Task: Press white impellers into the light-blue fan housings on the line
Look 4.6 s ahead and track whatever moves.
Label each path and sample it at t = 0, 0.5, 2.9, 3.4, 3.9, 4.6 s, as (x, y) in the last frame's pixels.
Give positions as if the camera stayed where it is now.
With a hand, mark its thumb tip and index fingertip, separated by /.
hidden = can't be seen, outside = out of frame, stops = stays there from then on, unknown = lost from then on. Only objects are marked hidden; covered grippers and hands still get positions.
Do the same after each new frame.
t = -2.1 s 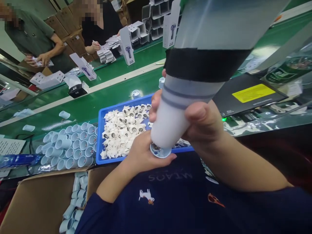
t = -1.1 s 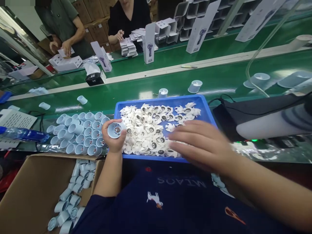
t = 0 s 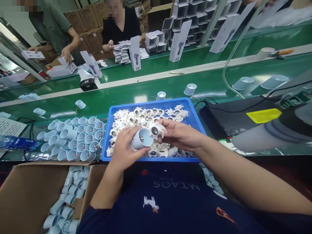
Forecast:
white dispenser tube with black tape: (283, 130) (283, 130) hidden hidden hidden outside
light-blue fan housing: hidden hidden (85, 79) (105, 111) (160, 137) (184, 166)
white impeller: (156, 131) (147, 134) hidden hidden hidden hidden
left hand: (149, 146)/(142, 126) (150, 140)/(146, 125) (87, 79)/(87, 79) (89, 106)/(109, 105) (164, 145)/(168, 125) (204, 172)/(186, 163)
right hand: (159, 134)/(156, 129) (150, 137)/(147, 135) unknown

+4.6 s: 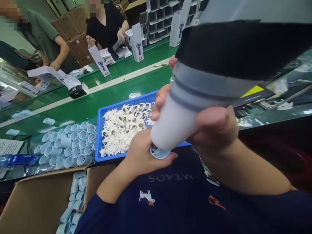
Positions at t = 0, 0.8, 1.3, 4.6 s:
white dispenser tube with black tape: (210, 81) (218, 88) (218, 88) (195, 67)
light-blue fan housing: (160, 151) (103, 132) (114, 126) hidden
left hand: (177, 153)/(162, 148) (112, 128)/(101, 124) (120, 130)/(108, 118) (171, 152)/(159, 135)

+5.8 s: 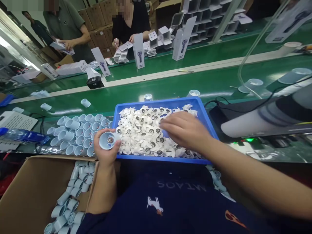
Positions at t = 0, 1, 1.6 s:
light-blue fan housing: (108, 140) (130, 137) (147, 142)
left hand: (121, 140)/(106, 131) (139, 142)/(129, 128) (156, 147)/(150, 132)
right hand: (153, 125)/(152, 122) (152, 122)/(152, 120) (157, 140)/(153, 137)

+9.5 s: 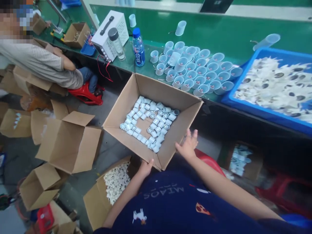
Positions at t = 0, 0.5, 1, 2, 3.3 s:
cardboard box of blue housings: (152, 122) (155, 118) (159, 127) stops
left hand: (152, 160)/(149, 157) (115, 121)/(114, 119) unknown
right hand: (175, 142)/(185, 130) (178, 139)/(191, 128) (141, 119)/(143, 117) (145, 112)/(146, 112) (144, 121)/(146, 120)

